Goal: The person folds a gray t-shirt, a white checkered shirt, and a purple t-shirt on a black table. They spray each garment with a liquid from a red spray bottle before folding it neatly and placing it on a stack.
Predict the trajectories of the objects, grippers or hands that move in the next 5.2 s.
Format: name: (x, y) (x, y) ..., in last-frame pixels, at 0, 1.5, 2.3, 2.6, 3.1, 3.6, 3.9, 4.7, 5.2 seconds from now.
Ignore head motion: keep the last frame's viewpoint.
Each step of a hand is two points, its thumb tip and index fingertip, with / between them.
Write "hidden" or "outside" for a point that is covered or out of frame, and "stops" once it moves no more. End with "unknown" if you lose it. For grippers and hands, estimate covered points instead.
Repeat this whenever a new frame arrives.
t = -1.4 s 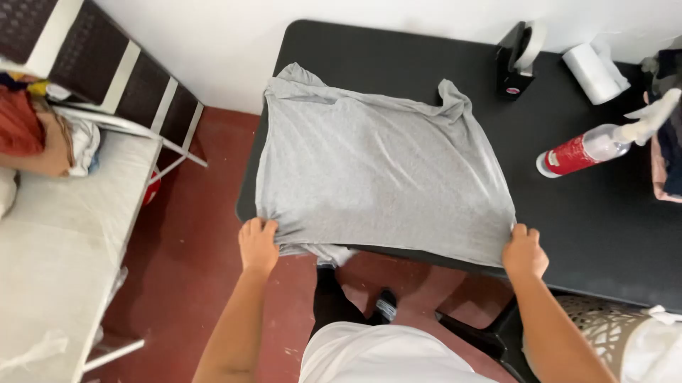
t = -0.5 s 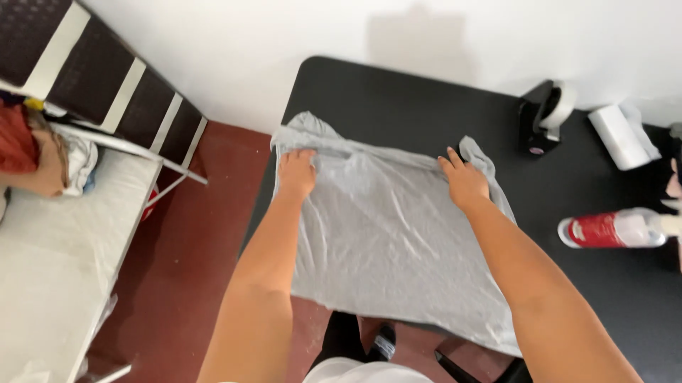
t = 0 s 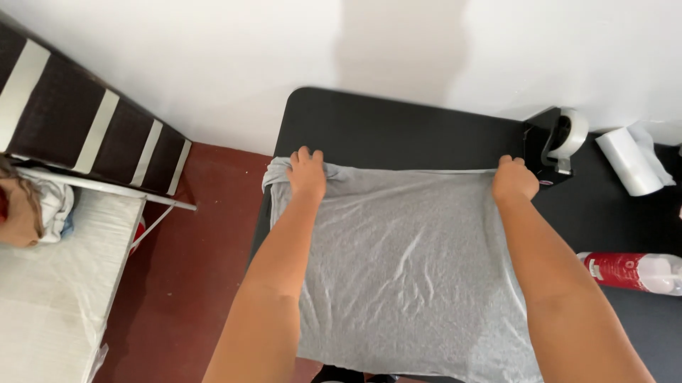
gray long-sleeved t-shirt: (407, 268) (398, 276) (388, 253) (392, 264) (406, 290) stops
spray bottle with red label: (639, 271) (639, 271) (639, 271) (639, 271) (625, 279) (515, 376) (405, 363) outside (449, 374)
left hand: (318, 174)/(320, 159) (337, 264)/(324, 239) (312, 309)/(293, 286) (311, 313)/(291, 288) (372, 334)/(375, 304) (353, 333)/(358, 317) (302, 338)/(297, 324) (272, 329)/(273, 308) (280, 327)/(275, 288)
right hand: (507, 177)/(509, 164) (452, 270)/(476, 243) (498, 323)/(518, 326) (524, 333)/(550, 338) (621, 259)/(679, 261) (499, 333)/(522, 308) (389, 322)/(406, 301) outside (458, 329)/(480, 325)

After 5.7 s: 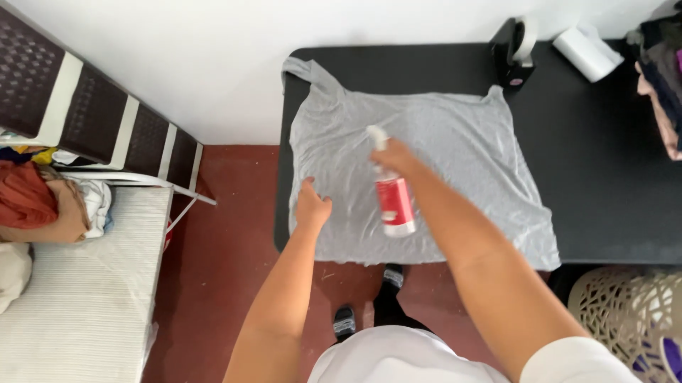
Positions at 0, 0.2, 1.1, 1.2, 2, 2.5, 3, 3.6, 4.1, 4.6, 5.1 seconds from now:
gray long-sleeved t-shirt: (428, 157) (428, 157) (428, 157) (428, 157) (412, 172) (417, 157) (402, 159) (408, 177) (409, 163) (411, 157) (404, 156)
spray bottle with red label: (391, 188) (368, 190) (587, 89) (581, 91) (568, 92) stops
left hand: (325, 199)/(311, 181) (340, 184)/(331, 168) (412, 190)/(408, 152) (413, 191)/(409, 151) (332, 215)/(319, 194) (322, 244)/(298, 237) (328, 245)/(312, 245) (318, 281)/(303, 270) (281, 207)/(286, 199) (300, 179)/(297, 172) (289, 214)/(282, 196)
right hand: (372, 158)/(380, 152) (342, 158)/(357, 150) (591, 72)/(618, 66) (579, 74)/(612, 66) (514, 188)/(532, 180) (529, 228)/(569, 247) (521, 230)/(516, 240) (552, 256)/(572, 235) (567, 193)/(570, 183) (563, 156)/(566, 160) (521, 185)/(539, 165)

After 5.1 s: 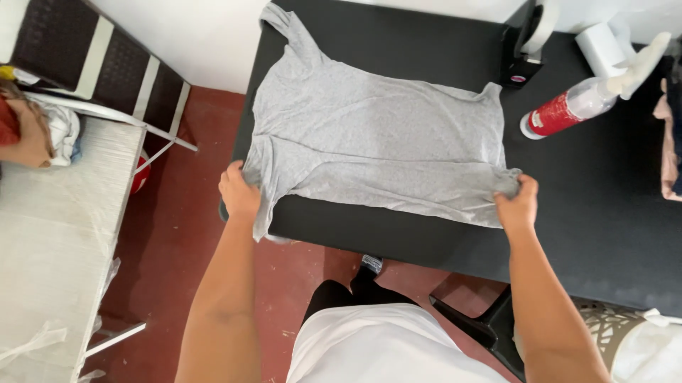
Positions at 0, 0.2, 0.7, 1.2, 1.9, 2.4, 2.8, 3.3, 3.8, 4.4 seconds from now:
left hand: (248, 184)/(241, 165) (257, 190)/(241, 182) (245, 185)/(232, 176) (278, 214)/(268, 206) (286, 172)/(284, 172) (283, 159)/(291, 157) (291, 154)/(295, 161) (293, 166)/(299, 176) (287, 165)/(284, 169) (299, 182)/(285, 172)
right hand: (496, 197)/(520, 179) (507, 192)/(526, 179) (503, 196)/(514, 186) (438, 210)/(461, 196) (308, 221)/(311, 203) (409, 238)/(409, 215) (471, 216)/(469, 192) (547, 192)/(541, 182) (531, 174)/(535, 176) (523, 189)/(523, 183)

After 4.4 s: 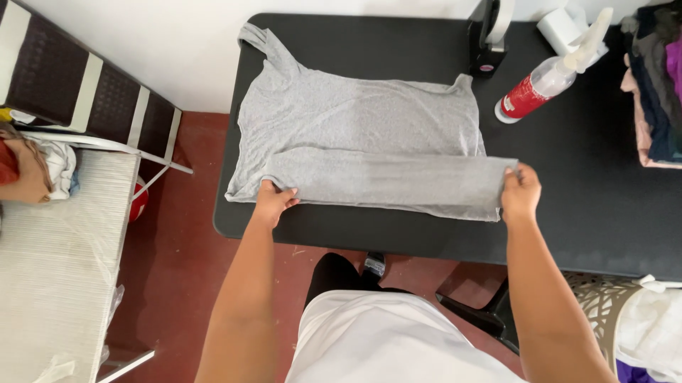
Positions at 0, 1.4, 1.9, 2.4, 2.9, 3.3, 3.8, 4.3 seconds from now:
gray long-sleeved t-shirt: (364, 147) (368, 151) (368, 146) (378, 153) (373, 139) (369, 157) stops
left hand: (293, 189)/(279, 181) (333, 190)/(306, 167) (286, 99)/(281, 88) (291, 66)/(276, 69) (247, 54)/(246, 56) (265, 145)/(258, 150) (262, 159)/(251, 157) (334, 156)/(335, 138)
right hand: (510, 171)/(509, 166) (458, 196)/(476, 174) (468, 104)/(463, 74) (474, 97)/(483, 95) (516, 96)/(520, 91) (500, 155)/(506, 144) (499, 171)/(499, 159) (485, 117)/(497, 125)

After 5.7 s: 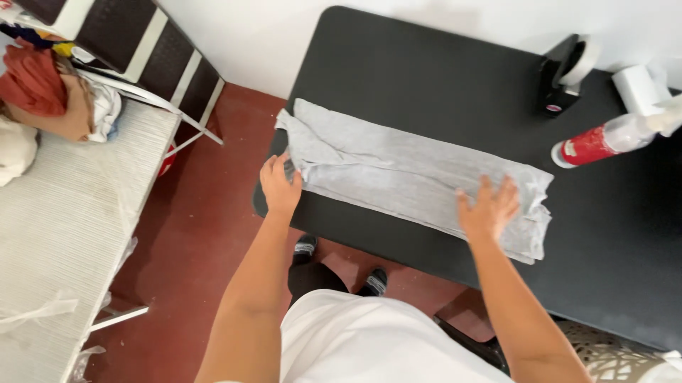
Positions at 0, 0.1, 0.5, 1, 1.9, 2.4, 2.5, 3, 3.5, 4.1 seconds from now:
left hand: (300, 172)/(286, 156) (290, 163)/(279, 148) (280, 137)/(278, 129) (298, 119)/(296, 122) (321, 139)/(336, 120) (318, 163)/(339, 152) (316, 166)/(341, 163) (328, 173)/(341, 166) (316, 160)/(331, 170) (331, 156)/(334, 148)
right hand: (459, 193)/(484, 176) (421, 194)/(439, 175) (322, 179)/(328, 152) (314, 187)/(321, 166) (365, 126)/(375, 115) (467, 173)/(453, 167) (510, 200)/(475, 194) (550, 228)/(559, 226) (529, 306)/(551, 291) (511, 228)/(515, 227)

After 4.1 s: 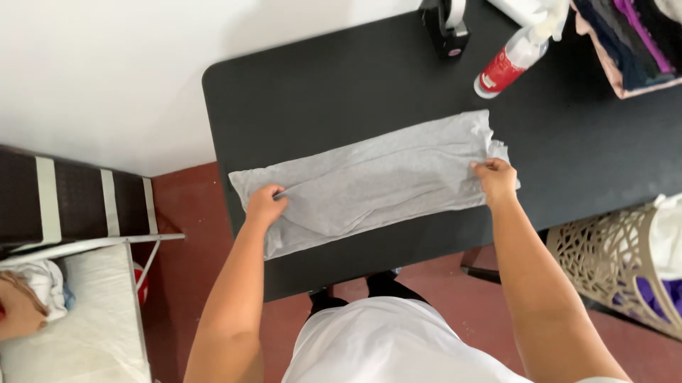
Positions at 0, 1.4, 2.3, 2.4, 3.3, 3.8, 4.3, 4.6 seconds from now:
gray long-sleeved t-shirt: (378, 181) (373, 184) (367, 187) (343, 193) (296, 202) (295, 199) (309, 194) (337, 200)
left hand: (286, 203)/(285, 193) (365, 207)/(340, 176) (280, 204)/(276, 195) (263, 204)/(267, 197) (246, 211)/(240, 197) (241, 197)/(243, 177) (286, 220)/(289, 214) (310, 198)/(315, 203)
right hand: (478, 167)/(480, 165) (486, 157)/(502, 143) (426, 149)/(438, 127) (378, 162)/(390, 136) (357, 186)/(364, 165) (357, 186)/(364, 164) (357, 184)/(365, 170) (352, 216)/(350, 180)

